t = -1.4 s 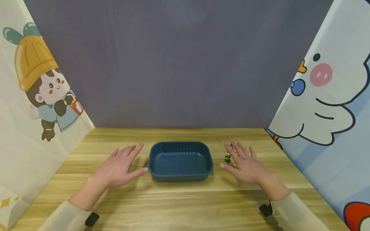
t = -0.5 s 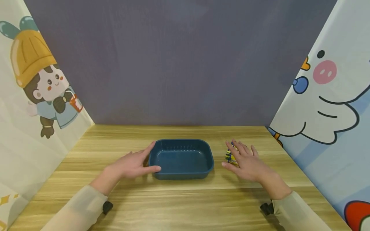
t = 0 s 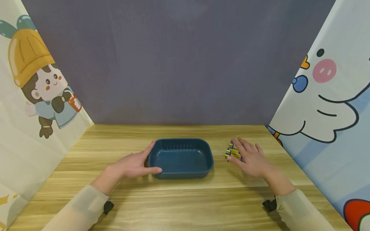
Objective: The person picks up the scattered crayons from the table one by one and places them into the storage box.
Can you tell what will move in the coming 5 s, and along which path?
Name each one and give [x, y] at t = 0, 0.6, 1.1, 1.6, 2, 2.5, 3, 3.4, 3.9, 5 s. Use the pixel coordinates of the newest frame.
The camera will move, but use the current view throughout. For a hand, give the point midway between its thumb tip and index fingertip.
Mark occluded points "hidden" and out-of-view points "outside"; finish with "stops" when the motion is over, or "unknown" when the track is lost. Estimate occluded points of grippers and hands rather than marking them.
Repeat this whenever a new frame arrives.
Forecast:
dark blue crayon with yellow wrapper: hidden [238, 143] [238, 142] [241, 143] [243, 142] [236, 138] [212, 136] [192, 139] [173, 147] [164, 154]
right hand: [233, 148] [248, 141] [242, 141] [246, 142] [248, 143] [241, 140] [216, 138] [195, 141] [176, 148] [166, 154]

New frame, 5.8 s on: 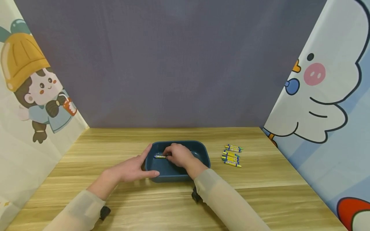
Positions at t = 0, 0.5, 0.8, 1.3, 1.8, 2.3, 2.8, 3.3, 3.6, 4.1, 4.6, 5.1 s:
green crayon with yellow wrapper: [234, 146] [234, 146] [234, 146] [234, 146] [234, 146] [234, 146] [234, 146] [234, 146] [235, 147] [239, 146] [240, 145] [228, 140]
right hand: [165, 158] [166, 157] [166, 157] [166, 157] [164, 153] [188, 141] [231, 141] [238, 146] [240, 146] [245, 148] [245, 147] [233, 141]

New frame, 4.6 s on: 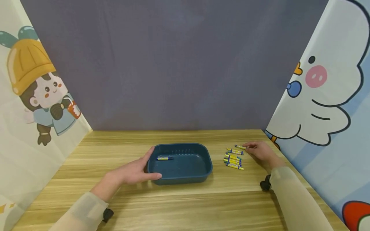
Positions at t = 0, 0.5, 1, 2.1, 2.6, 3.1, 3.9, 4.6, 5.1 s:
green crayon with yellow wrapper: [242, 147] [230, 142] [205, 146] [163, 155] [163, 160] stops
right hand: [247, 149] [235, 143] [211, 147] [167, 156] [166, 161] [167, 162] [167, 162] [167, 153] [204, 140]

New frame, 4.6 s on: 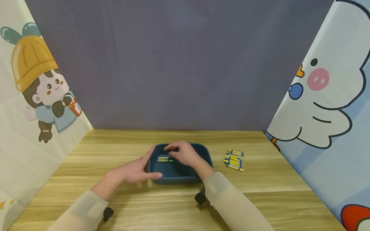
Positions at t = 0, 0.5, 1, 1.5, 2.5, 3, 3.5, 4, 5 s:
yellow crayon with yellow wrapper: [234, 151] [234, 151] [234, 151] [234, 151] [238, 150] [227, 144] [202, 146] [178, 152] [162, 163]
right hand: [167, 153] [205, 140] [237, 147] [241, 150] [245, 152] [232, 146] [208, 147] [184, 153] [165, 163]

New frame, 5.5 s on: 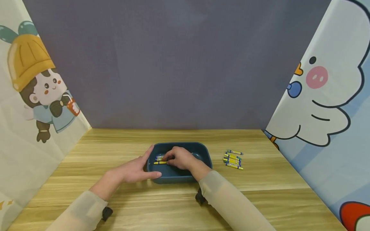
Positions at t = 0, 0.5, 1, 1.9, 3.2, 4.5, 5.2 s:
teal crayon with yellow wrapper: [235, 152] [235, 152] [235, 152] [235, 152] [235, 148] [183, 148] [161, 155]
right hand: [165, 163] [164, 159] [186, 146] [238, 149] [238, 150] [188, 149] [164, 156]

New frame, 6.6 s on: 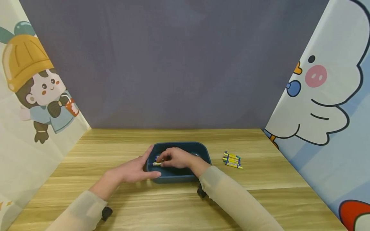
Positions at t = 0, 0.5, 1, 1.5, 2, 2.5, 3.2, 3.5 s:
right hand: [160, 166] [162, 168] [165, 156] [211, 145] [235, 153] [237, 155] [238, 155] [234, 152]

